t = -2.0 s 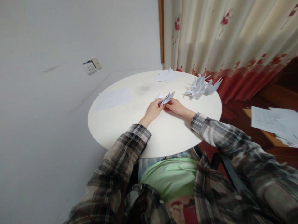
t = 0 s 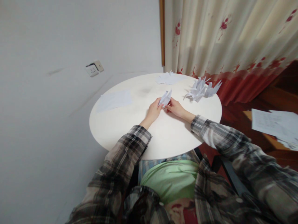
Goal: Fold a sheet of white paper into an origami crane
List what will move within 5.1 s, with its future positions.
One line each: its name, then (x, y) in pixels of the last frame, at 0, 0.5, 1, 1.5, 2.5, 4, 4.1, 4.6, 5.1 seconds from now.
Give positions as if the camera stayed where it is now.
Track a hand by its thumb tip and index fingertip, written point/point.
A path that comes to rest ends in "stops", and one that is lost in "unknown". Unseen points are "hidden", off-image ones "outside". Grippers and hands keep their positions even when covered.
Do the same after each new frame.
left hand: (162, 105)/(163, 99) (161, 105)/(163, 99) (160, 106)/(164, 99) (158, 106)/(164, 99) (154, 105)/(162, 99) (160, 103)/(161, 100) stops
right hand: (165, 107)/(165, 103) (168, 102)/(165, 103) (166, 100)/(165, 102) (168, 97)/(164, 102) (164, 108)/(166, 102) (165, 104)/(167, 104) (166, 104)/(167, 104) (171, 103)/(169, 104) (171, 104)/(169, 104)

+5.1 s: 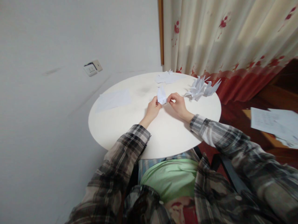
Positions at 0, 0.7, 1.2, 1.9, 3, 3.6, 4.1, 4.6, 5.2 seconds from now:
right hand: (171, 103)/(168, 103) (171, 102)/(168, 103) (171, 103)/(168, 104) (171, 103)/(168, 103) (170, 103)/(167, 104) (168, 103)/(166, 104) (166, 104)/(163, 105) (165, 104)/(163, 103) (164, 102)/(164, 100)

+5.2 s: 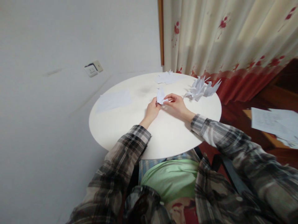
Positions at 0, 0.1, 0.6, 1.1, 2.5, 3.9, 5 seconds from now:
right hand: (164, 103)/(164, 100) (164, 103)/(164, 100) (166, 102)/(164, 100) (169, 99)/(168, 97) (165, 101)/(167, 102) stops

